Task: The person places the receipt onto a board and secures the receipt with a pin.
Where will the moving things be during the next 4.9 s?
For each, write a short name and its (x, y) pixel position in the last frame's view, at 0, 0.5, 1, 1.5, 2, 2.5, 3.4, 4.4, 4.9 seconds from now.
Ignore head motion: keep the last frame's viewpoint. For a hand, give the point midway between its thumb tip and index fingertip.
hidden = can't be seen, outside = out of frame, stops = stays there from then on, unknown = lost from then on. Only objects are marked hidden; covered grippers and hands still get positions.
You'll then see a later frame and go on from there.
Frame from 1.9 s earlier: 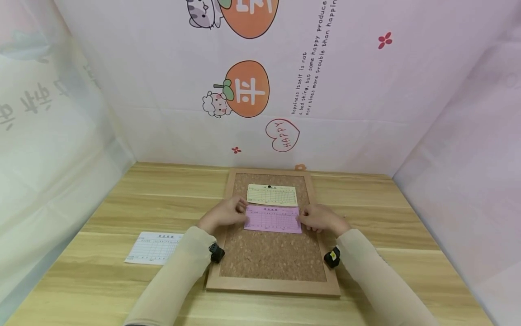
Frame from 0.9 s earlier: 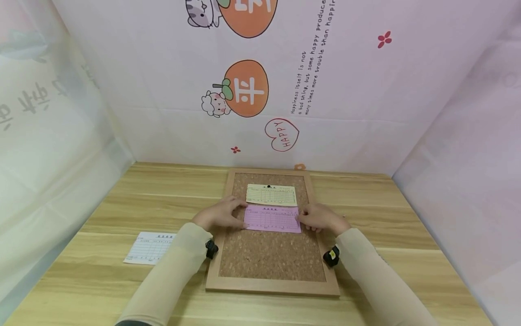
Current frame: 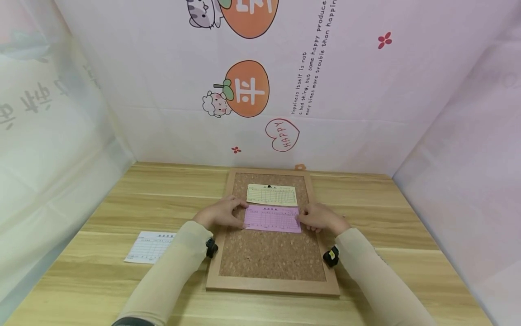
right hand: (306, 221) (306, 220) (309, 216) (320, 209) (332, 206) (343, 208) (353, 217) stops

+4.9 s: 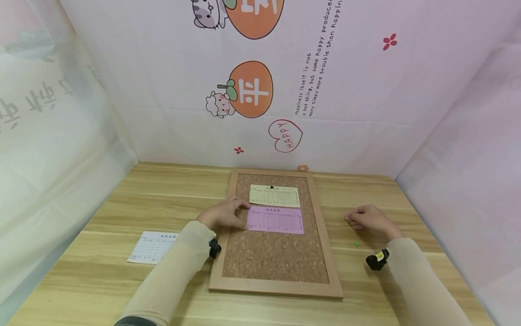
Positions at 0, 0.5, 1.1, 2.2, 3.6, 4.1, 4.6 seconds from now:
white push pin: (347, 219) (344, 218) (343, 217) (324, 208) (297, 203) (287, 205) (279, 208)
right hand: (353, 218) (351, 217) (350, 216) (331, 208) (301, 205) (292, 206) (285, 207)

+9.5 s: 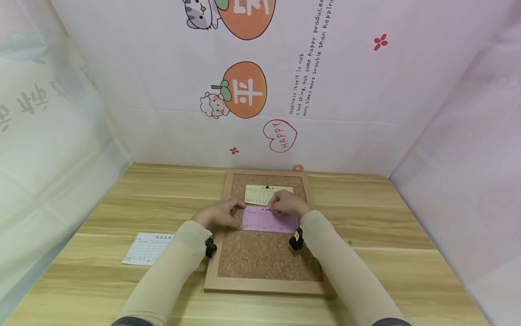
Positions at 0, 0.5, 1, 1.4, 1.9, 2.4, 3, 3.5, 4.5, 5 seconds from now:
right hand: (274, 208) (274, 208) (274, 208) (274, 207) (274, 208) (274, 207) (275, 206) (281, 206) (299, 211) (312, 213)

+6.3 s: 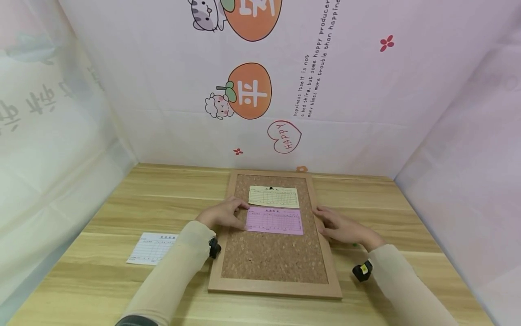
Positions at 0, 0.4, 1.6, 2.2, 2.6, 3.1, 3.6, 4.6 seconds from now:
left hand: (254, 219) (254, 219) (249, 213) (229, 212) (212, 213) (190, 215) (170, 217) (154, 234)

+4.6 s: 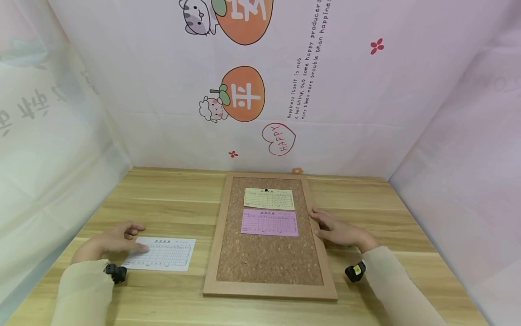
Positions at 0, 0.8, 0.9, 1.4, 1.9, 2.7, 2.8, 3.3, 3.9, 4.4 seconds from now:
white receipt: (158, 254) (160, 252) (160, 252) (161, 251) (161, 251) (161, 250) (161, 249) (166, 242) (169, 239) (171, 233)
left hand: (149, 238) (150, 241) (150, 242) (151, 244) (151, 240) (150, 235) (150, 234) (153, 229) (155, 223) (155, 218)

